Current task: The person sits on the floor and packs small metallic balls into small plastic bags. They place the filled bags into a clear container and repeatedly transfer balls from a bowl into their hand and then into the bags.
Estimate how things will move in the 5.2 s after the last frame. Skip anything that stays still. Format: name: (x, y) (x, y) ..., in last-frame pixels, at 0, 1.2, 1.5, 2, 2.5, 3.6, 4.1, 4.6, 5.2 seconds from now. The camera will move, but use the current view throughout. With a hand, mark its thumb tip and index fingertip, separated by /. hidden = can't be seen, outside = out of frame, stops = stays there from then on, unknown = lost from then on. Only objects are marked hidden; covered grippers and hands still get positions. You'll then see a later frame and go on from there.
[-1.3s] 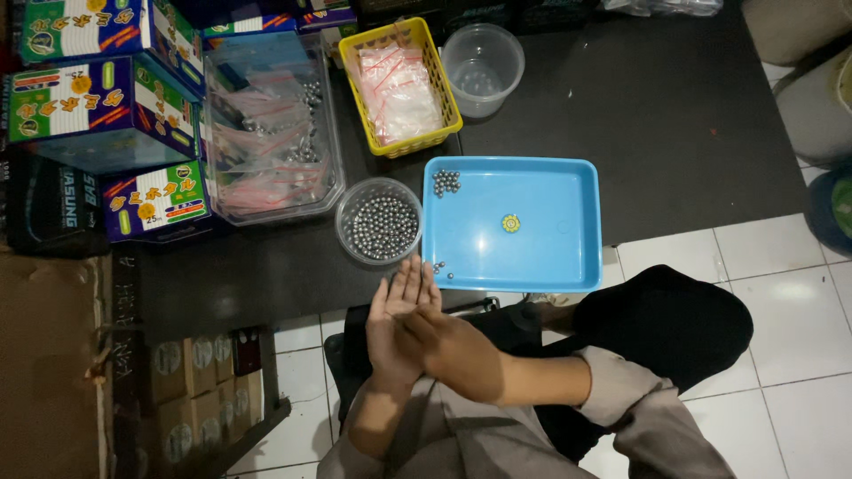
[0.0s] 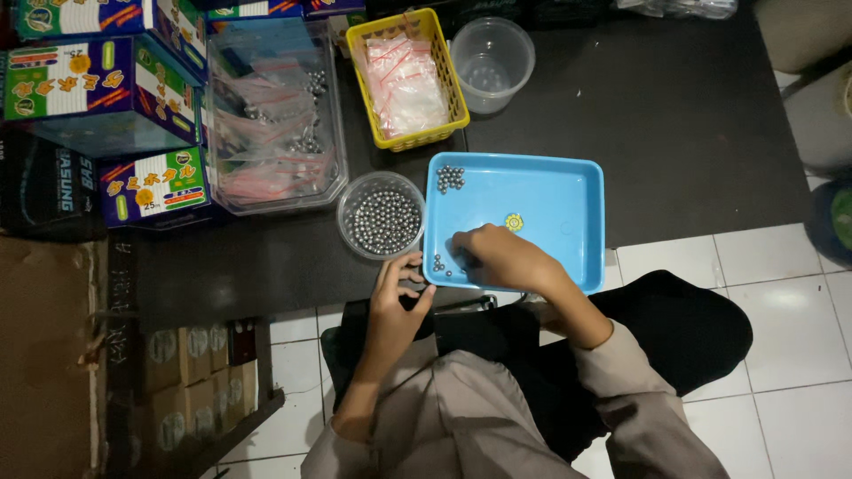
small bunch of metal balls: (461, 253) (444, 268) (444, 268) (444, 268) (444, 268) (444, 268) (444, 268) (444, 268) hidden
left hand: (432, 289)/(419, 256) (429, 288)/(417, 257) (405, 290)/(396, 262) (405, 260)/(330, 210) (406, 251)/(340, 203) (408, 251)/(342, 206) (409, 254)/(344, 209) (386, 273)/(336, 225) (349, 185)/(371, 169)
right hand: (473, 272)/(459, 260) (466, 268)/(440, 262) (459, 270)/(439, 260) (394, 225)/(371, 209) (405, 241)/(385, 214) (362, 226)/(380, 239) (353, 210)/(372, 221) (361, 186)/(386, 199) (348, 215)/(358, 196)

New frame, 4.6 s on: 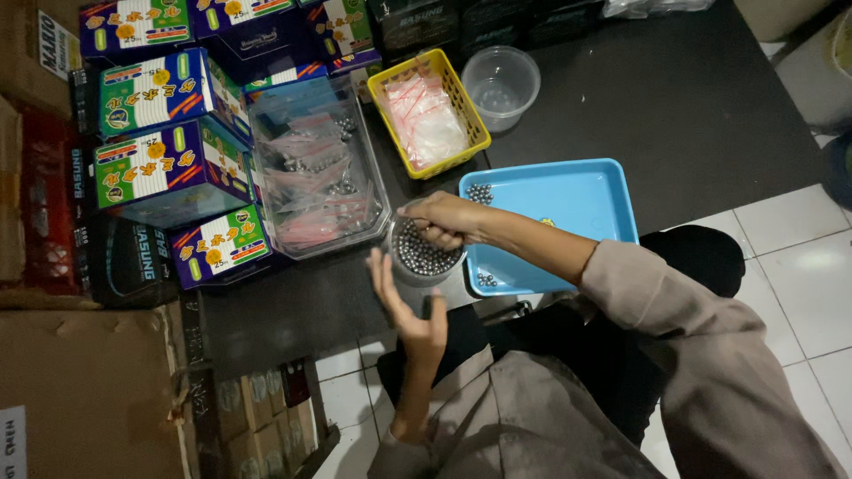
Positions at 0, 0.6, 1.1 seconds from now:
handful of metal balls: (431, 230) (420, 244) (416, 234)
left hand: (436, 292)/(386, 254) (391, 216)/(407, 199) (391, 202)/(403, 192)
right hand: (401, 215)/(426, 224) (390, 244)/(395, 226) (389, 237)/(392, 220)

